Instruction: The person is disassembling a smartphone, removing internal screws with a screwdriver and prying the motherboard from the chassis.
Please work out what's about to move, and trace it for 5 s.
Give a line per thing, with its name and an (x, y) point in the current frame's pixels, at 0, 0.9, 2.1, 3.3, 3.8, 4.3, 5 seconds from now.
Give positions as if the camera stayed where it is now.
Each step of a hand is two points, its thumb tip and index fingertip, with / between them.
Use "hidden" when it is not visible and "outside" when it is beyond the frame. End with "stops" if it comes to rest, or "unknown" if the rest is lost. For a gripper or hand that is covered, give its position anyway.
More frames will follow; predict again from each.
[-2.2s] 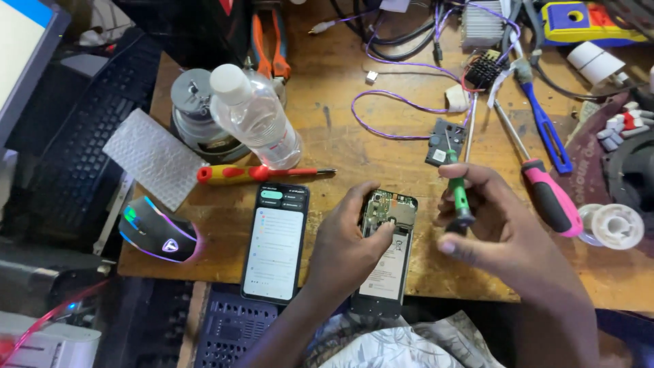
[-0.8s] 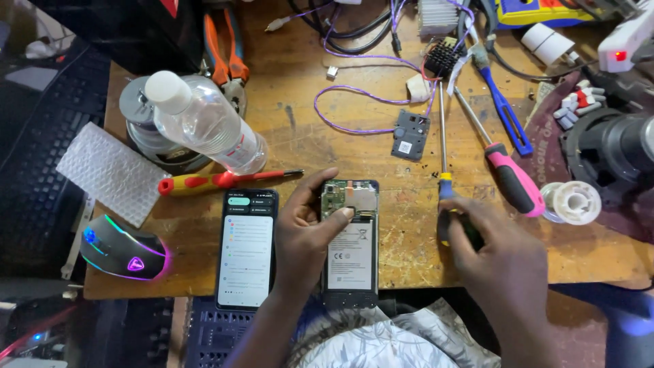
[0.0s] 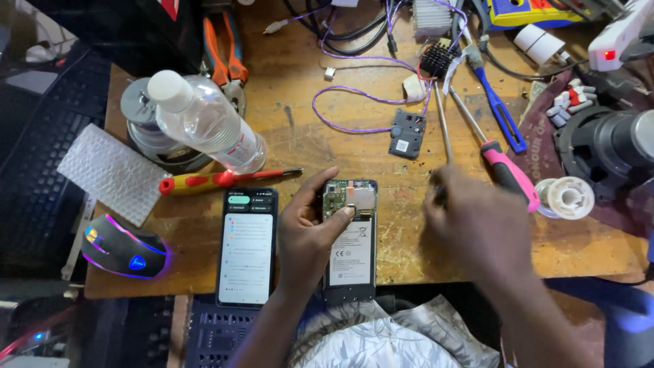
green precision screwdriver: hidden (422, 162) (401, 167) (393, 168) (399, 164) (430, 151) (529, 152)
opened smartphone chassis with battery: (350, 241) (355, 242) (357, 242) (361, 242) (362, 244) (363, 245) (382, 255)
smartphone motherboard: (350, 197) (361, 199) (362, 199) (365, 199) (366, 200) (367, 200) hidden
blue and yellow screwdriver: (449, 162) (432, 184) stops
left hand: (350, 211)/(337, 171) (358, 209)/(349, 168) (360, 211)/(350, 169) (364, 210)/(353, 168) (364, 208)/(353, 170) (363, 202)/(355, 170) (414, 180)/(419, 158)
right hand: (431, 192)/(442, 183) (399, 167)/(429, 133) (384, 176)/(392, 149) (398, 180)/(407, 162) (407, 172)/(412, 161) (441, 153)/(460, 129) (553, 150)/(585, 128)

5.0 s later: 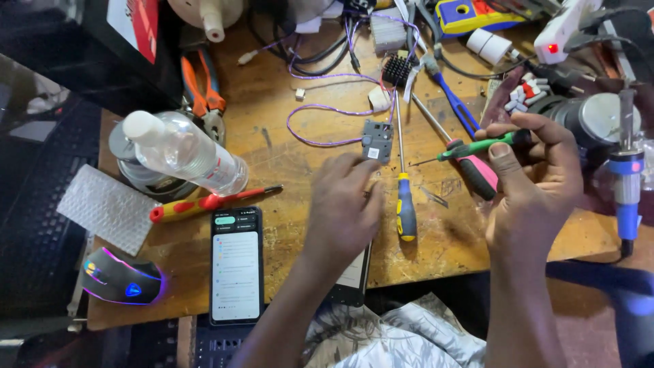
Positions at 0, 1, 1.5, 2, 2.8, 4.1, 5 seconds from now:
green precision screwdriver: (474, 147) (488, 153) (413, 214) (393, 224) (391, 271) (398, 175) (368, 188)
opened smartphone chassis with battery: (357, 260) (357, 260) (349, 244) (344, 247) (342, 248) (344, 244) (342, 242)
smartphone motherboard: hidden hidden (354, 203) (350, 205) (349, 202) (321, 188) (309, 193)
left hand: (380, 184)/(383, 164) (378, 167)/(388, 144) (343, 230)/(335, 190) (340, 231)/(333, 194) (335, 214)/(336, 188) (327, 203)/(316, 173) (314, 209)/(302, 176)
right hand: (495, 143)/(516, 121) (507, 149)/(531, 128) (421, 216)/(428, 201) (390, 239)/(398, 216) (379, 264)/(359, 254) (378, 180)/(364, 183) (369, 203)/(359, 172)

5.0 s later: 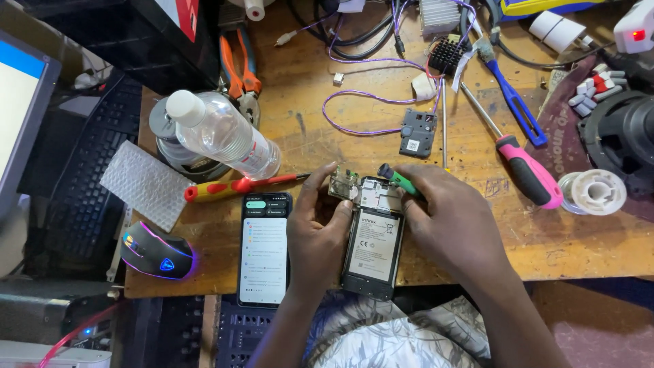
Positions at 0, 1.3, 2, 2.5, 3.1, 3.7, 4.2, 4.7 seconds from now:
smartphone motherboard: (343, 185) (339, 195) (334, 200) (329, 206) (325, 211) stops
left hand: (348, 202)/(337, 167) (340, 213)/(327, 187) (342, 219)/(320, 193) (335, 224)/(319, 195) (327, 228)/(316, 200) stops
right hand: (406, 199)/(397, 166) (403, 200)/(395, 172) (405, 200)/(396, 174) (405, 201)/(396, 175) (400, 203)/(394, 180) stops

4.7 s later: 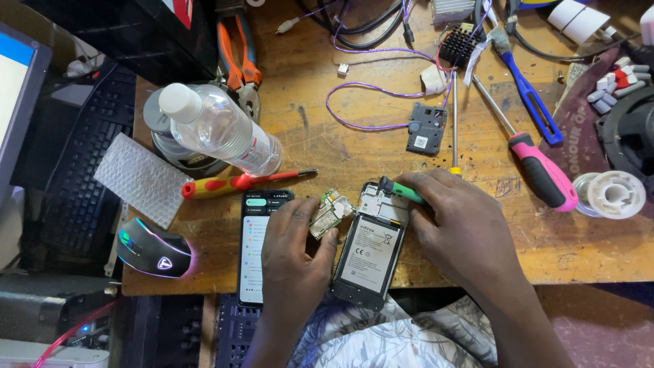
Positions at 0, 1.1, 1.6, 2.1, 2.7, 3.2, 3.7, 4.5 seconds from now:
green precision screwdriver: (407, 192) (372, 233) (363, 207) (352, 207) (349, 216) (350, 215) (356, 210) (356, 209)
opened smartphone chassis with battery: (372, 246) (366, 255) (363, 267) stops
right hand: (410, 205)/(400, 180) (386, 242)/(371, 219) (350, 228)/(352, 212) (352, 234)/(344, 206) (356, 232)/(345, 210) (353, 231)/(350, 213) (364, 232)/(368, 216) (359, 230)/(358, 210)

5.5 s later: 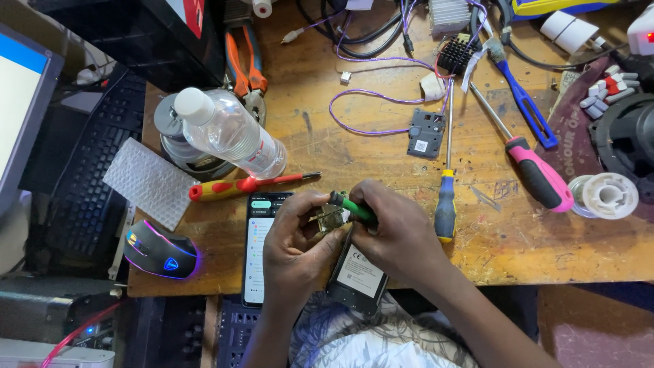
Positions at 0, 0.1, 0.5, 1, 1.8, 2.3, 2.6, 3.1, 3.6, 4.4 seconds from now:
green precision screwdriver: (358, 210) (358, 209) (362, 209) (364, 201) (380, 192) (428, 174) (460, 204) (479, 209) (477, 211) (493, 213)
opened smartphone chassis with battery: (363, 262) (363, 262) (363, 262) (363, 262) (363, 262) (363, 262) (363, 262) (363, 262) (363, 262) (393, 236)
smartphone motherboard: (331, 217) (333, 216) (338, 213) (339, 206) (329, 199) (336, 187) (373, 166) (374, 161) (349, 135) (345, 137)
blue and yellow screwdriver: (447, 184) (447, 184) (447, 184) (447, 184) (447, 184) (447, 184) (447, 184) (447, 184) (447, 184) (468, 171)
left hand: (344, 233)/(327, 199) (344, 233)/(328, 199) (345, 229)/(331, 197) (340, 224)/(326, 190) (331, 220)/(310, 183) (343, 195)/(343, 153) (370, 180)/(377, 144) (370, 172)/(376, 143) (331, 137)/(338, 118) (399, 258)/(375, 201)
right hand: (360, 229)/(358, 213) (361, 230)/(361, 214) (369, 231)/(373, 214) (370, 226)/(373, 214) (363, 213)/(380, 202) (411, 196)/(411, 185) (443, 221)/(440, 211) (463, 224)/(457, 215) (461, 226)/(455, 215) (470, 221)/(485, 192)

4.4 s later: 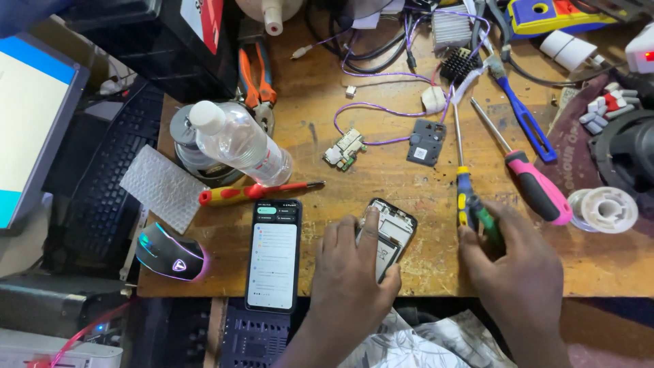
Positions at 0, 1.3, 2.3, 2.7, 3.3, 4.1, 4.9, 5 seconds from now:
green precision screwdriver: (488, 225) (456, 205) (495, 222) (499, 242) (503, 245) (486, 227) (596, 235) (591, 224)
opened smartphone chassis with battery: (386, 243) (404, 198) (427, 211) (430, 214) (434, 218) (422, 213) (418, 219) (419, 220)
blue and yellow screwdriver: (464, 183) (460, 166) stops
left hand: (396, 266)/(373, 210) (382, 207)/(392, 192) (405, 234)/(417, 206) (406, 236)/(416, 210) (404, 239)/(417, 212) (398, 226)/(418, 206) (387, 218)/(413, 212) (389, 219)/(414, 214)
right hand: (465, 232)/(481, 204) (430, 207)/(431, 176) (456, 205)/(456, 207) (458, 220)/(461, 225) (458, 226)/(460, 224) (450, 208)/(454, 211) (614, 198)/(535, 203) (539, 203)/(544, 189)

